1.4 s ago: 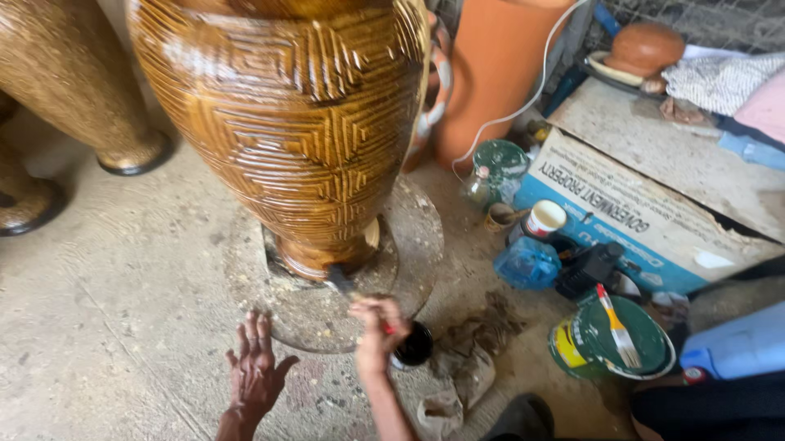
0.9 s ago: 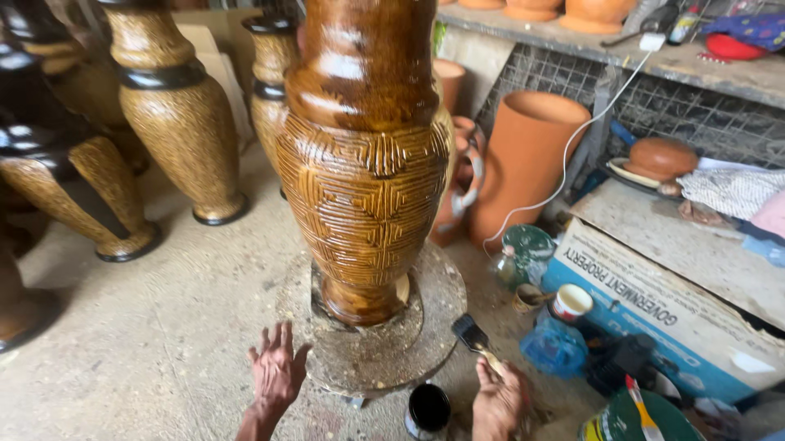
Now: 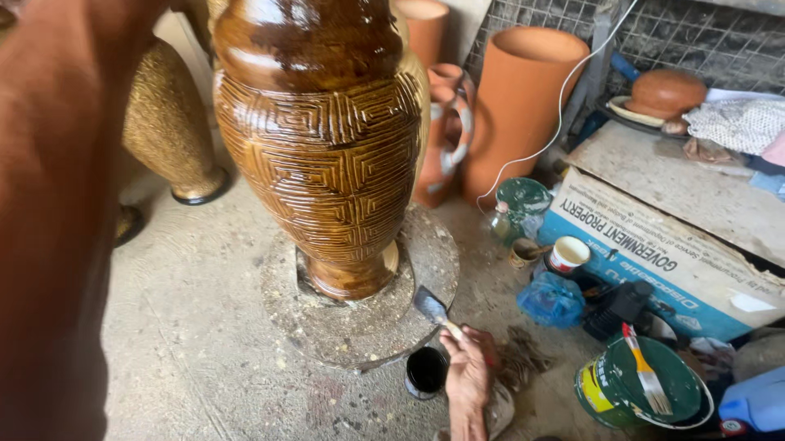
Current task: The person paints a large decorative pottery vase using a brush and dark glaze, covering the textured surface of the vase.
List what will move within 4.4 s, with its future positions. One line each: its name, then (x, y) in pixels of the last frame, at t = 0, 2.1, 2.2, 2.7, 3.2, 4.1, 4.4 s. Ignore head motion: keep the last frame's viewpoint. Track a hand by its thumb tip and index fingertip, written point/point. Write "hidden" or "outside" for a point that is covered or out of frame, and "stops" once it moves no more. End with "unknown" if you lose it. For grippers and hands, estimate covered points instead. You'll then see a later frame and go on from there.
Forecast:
black-bristled paintbrush with red-tipped handle: (449, 325) (529, 302) (540, 277) outside outside (359, 27) (403, 47)
large vase with carved geometric pattern: (325, 135) (287, 107) stops
round speckled turntable: (359, 289) (359, 289) (359, 289) (344, 272) (355, 276) (355, 286) (353, 284)
left hand: (304, 26)/outside outside (254, 106)/(202, 52) (350, 357)/(324, 323) (352, 367)/(330, 328) (323, 362)/(301, 322) (322, 357)/(299, 321)
right hand: (466, 337)/(468, 332) (550, 313)/(546, 310) (563, 293)/(558, 291) outside outside (397, 7)/(379, 16) (443, 32)/(441, 24)

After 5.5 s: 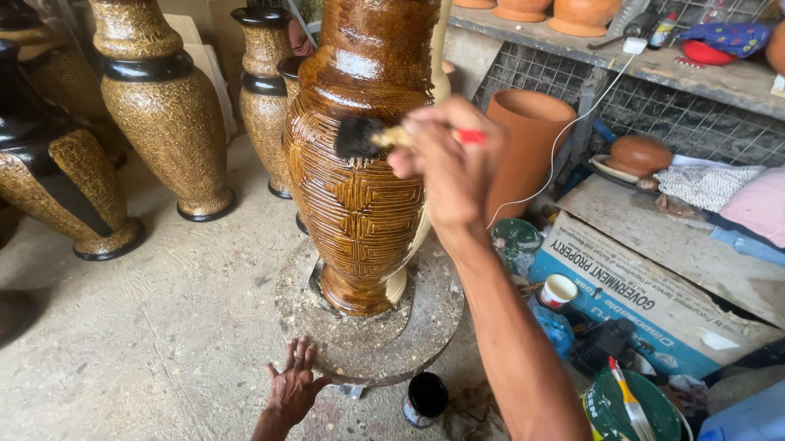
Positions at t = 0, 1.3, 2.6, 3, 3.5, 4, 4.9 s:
black-bristled paintbrush with red-tipped handle: (400, 136) (415, 135) (526, 166) (511, 188) (449, 226) (490, 174) (444, 280)
right hand: (429, 126)/(423, 125) (431, 102)/(436, 133) (539, 162)/(536, 159) (527, 188)/(526, 182) (470, 242)/(465, 236) (515, 176)/(511, 178) (458, 283)/(455, 279)

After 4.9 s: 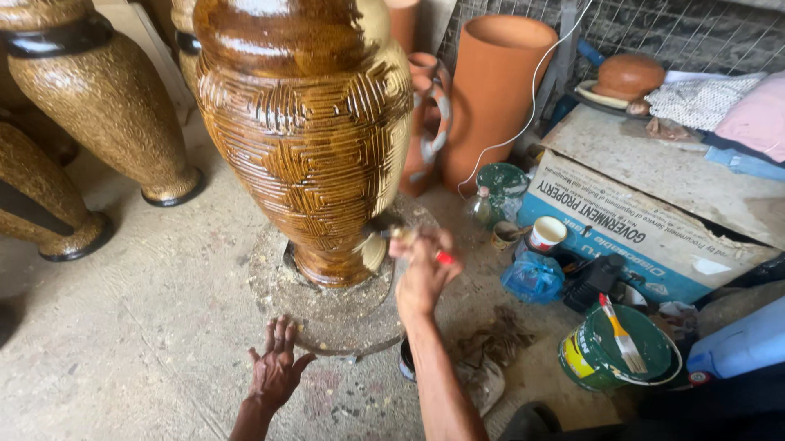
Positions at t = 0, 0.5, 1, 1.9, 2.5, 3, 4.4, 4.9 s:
black-bristled paintbrush with red-tipped handle: (407, 239) (396, 272) (280, 241) (371, 248) (345, 259) (352, 268) (399, 261) (368, 284)
right hand: (423, 239)/(419, 236) (414, 266)/(409, 265) (291, 253)/(288, 249) (374, 274)/(368, 263) (372, 273)/(364, 272) (373, 280)/(369, 278) (414, 275)/(413, 273) (357, 298)/(350, 293)

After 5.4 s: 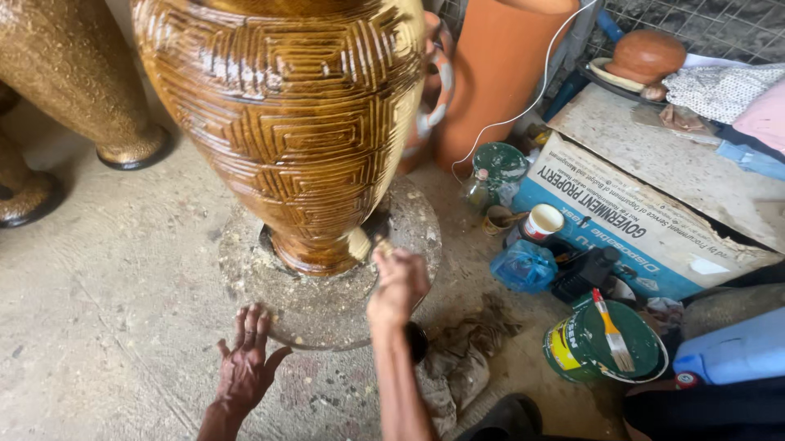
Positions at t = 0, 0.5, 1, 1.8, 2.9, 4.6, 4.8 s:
black-bristled paintbrush with red-tipped handle: (384, 249) (389, 250) (391, 249) (386, 252) (367, 273) (452, 275) (443, 291)
large vase with carved geometric pattern: (288, 98) (288, 98) (288, 98) (288, 98) (288, 98) (300, 41) (283, 75)
round speckled turntable: (329, 272) (328, 273) (328, 271) (327, 271) (325, 269) (347, 260) (347, 260)
left hand: (288, 348)/(265, 310) (289, 347)/(266, 311) (288, 346)/(265, 309) (289, 346)/(263, 311) (288, 348)/(262, 311) outside (418, 75)/(404, 34)
right hand: (394, 262)/(395, 260) (396, 262)/(396, 264) (398, 259)/(399, 260) (394, 250)/(394, 247) (376, 275)/(372, 275) (474, 280)/(469, 280) (461, 296)/(460, 296)

